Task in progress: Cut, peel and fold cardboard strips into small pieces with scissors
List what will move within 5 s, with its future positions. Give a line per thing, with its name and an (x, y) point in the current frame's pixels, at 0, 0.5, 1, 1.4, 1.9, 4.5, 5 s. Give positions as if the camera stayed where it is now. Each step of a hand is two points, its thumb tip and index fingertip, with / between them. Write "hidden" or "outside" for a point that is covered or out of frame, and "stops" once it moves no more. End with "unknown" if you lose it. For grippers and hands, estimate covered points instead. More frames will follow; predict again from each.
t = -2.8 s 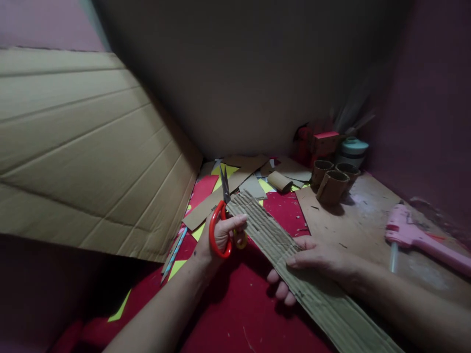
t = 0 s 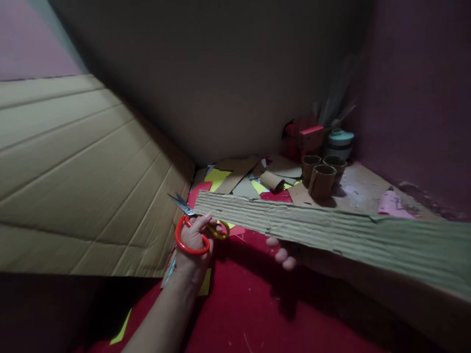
scissors with red and yellow handles: (194, 224) (195, 225) (199, 226) (212, 231) (233, 231) hidden hidden
long corrugated cardboard strip: (320, 229) (319, 213) (325, 195) (317, 188) (315, 186) (322, 196) (316, 193)
left hand: (215, 214)/(205, 221) (215, 213)/(208, 220) (221, 216)/(215, 210) (233, 222)/(221, 207) (255, 237)/(241, 220) unknown
right hand: (289, 237)/(277, 235) (287, 217)/(279, 242) (295, 201)/(298, 209) (299, 194)/(299, 200) (300, 190)/(299, 199) (298, 201)/(297, 214) (299, 199)/(298, 211)

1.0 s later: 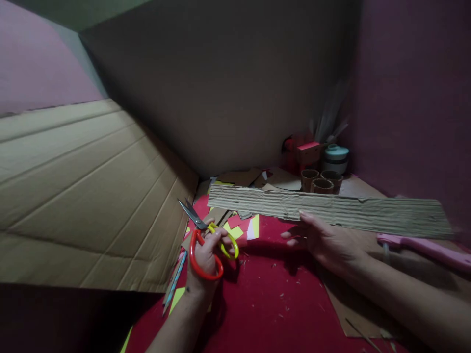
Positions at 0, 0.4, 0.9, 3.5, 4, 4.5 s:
scissors with red and yellow handles: (205, 239) (218, 244) (239, 244) hidden hidden (271, 253)
long corrugated cardboard strip: (324, 209) (316, 202) (315, 200) (321, 210) (315, 207) (314, 207)
left hand: (226, 229)/(220, 223) (237, 235)/(226, 220) (258, 251)/(244, 233) unknown
right hand: (296, 214)/(299, 223) (300, 207)/(300, 214) (301, 204)/(300, 213) (299, 215)/(298, 227) (300, 213)/(300, 225) (300, 213)/(297, 222)

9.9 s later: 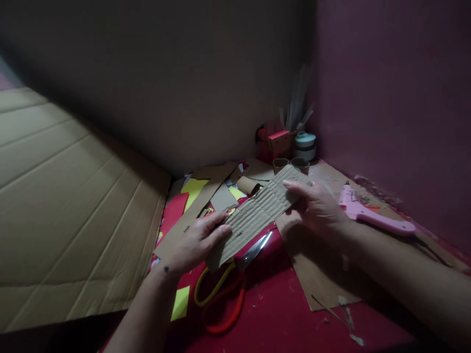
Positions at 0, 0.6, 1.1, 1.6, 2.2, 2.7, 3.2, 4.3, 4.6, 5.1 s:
long corrugated cardboard strip: (263, 210) (269, 261) (251, 235) (269, 223) hidden hidden hidden hidden hidden hidden
short corrugated cardboard piece: (240, 232) (243, 262) (225, 232) (213, 210) (240, 207) (252, 213) (247, 215) stops
left hand: (232, 226)/(232, 232) (227, 246)/(226, 250) (202, 216)/(211, 216) (182, 207)/(181, 205) (238, 226)/(227, 221) (245, 240)/(255, 231) (245, 240)/(246, 228) (251, 248)/(246, 231) (251, 248)/(246, 231) (247, 246)/(246, 231)
right hand: (283, 181)/(286, 182) (276, 256)/(286, 257) (267, 234)/(279, 240) (274, 223)/(266, 213) (251, 225)/(243, 210) (257, 226)/(250, 216) (262, 218)/(254, 196) (265, 232)/(256, 230) stops

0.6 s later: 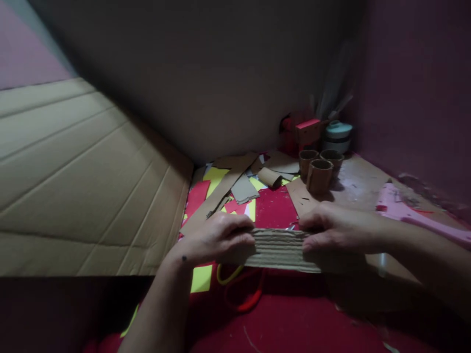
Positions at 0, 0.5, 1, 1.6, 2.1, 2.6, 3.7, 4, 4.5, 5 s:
long corrugated cardboard strip: (294, 251) (276, 224) (294, 214) hidden hidden hidden hidden hidden hidden hidden
short corrugated cardboard piece: (269, 248) (250, 218) (236, 196) (267, 195) (280, 202) (275, 203) stops
left hand: (251, 231)/(249, 235) (228, 201)/(235, 202) (208, 191)/(206, 189) (263, 213)/(250, 208) (268, 228)/(280, 220) (269, 228)/(272, 216) (276, 237)/(272, 218) (276, 236)/(272, 218) (271, 234)/(273, 219) (279, 223)/(276, 224)
right hand: (301, 247)/(312, 250) (292, 225)/(304, 232) (300, 214)/(291, 204) (277, 214)/(268, 198) (283, 215)/(275, 205) (290, 207)/(280, 185) (292, 222)/(285, 218) (293, 222)/(285, 217) (292, 223)/(285, 219) (284, 219)/(286, 222)

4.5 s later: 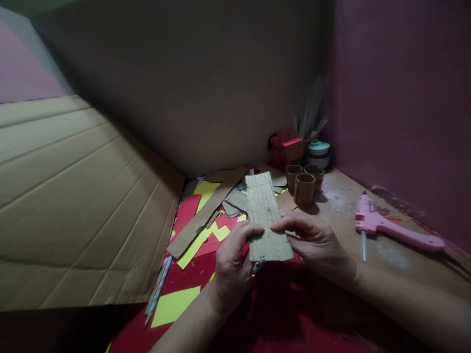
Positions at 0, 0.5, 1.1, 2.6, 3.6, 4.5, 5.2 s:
short corrugated cardboard piece: (266, 218) (265, 215) (264, 208) (260, 204) (264, 203) (258, 204) (258, 208)
left hand: (262, 247)/(263, 231) (268, 235)/(266, 237) (268, 237)/(268, 230) (262, 227)/(250, 213) (264, 234)/(261, 229) (263, 229)/(248, 227) (268, 230)/(266, 221)
right hand: (281, 235)/(274, 231) (273, 232)/(275, 234) (274, 228)/(279, 231) (268, 222)/(283, 226) (272, 222)/(284, 225) (269, 224)/(280, 224) (268, 228)/(265, 221)

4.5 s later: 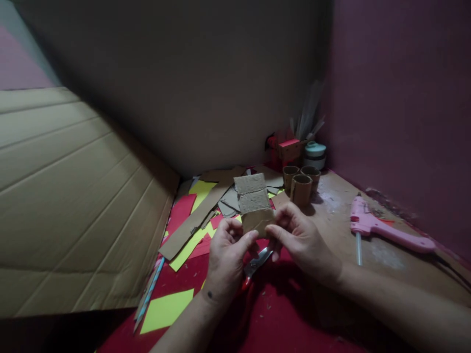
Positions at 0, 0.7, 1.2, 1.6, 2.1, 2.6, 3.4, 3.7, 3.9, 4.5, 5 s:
short corrugated cardboard piece: (255, 205) (254, 209) (258, 217) (256, 222) (255, 216) (261, 231) (253, 222) (251, 234) (250, 238) (255, 234) (259, 237)
left hand: (259, 231)/(243, 228) (263, 232)/(262, 223) (266, 233)/(263, 239) (258, 229)/(257, 239) (264, 235)/(262, 231) (262, 236)/(261, 229) (254, 232)/(255, 221) (244, 221)/(246, 214) (244, 221)/(246, 213) (262, 235)/(264, 229) (264, 238)/(265, 232)
right hand: (265, 226)/(276, 226) (264, 230)/(261, 222) (265, 227)/(263, 229) (261, 233)/(257, 230) (260, 246)/(255, 238) (265, 235)/(252, 232) (269, 240)/(258, 234) (276, 259)/(256, 222) (269, 261)/(254, 220) (268, 250)/(259, 219) (266, 250)/(255, 228)

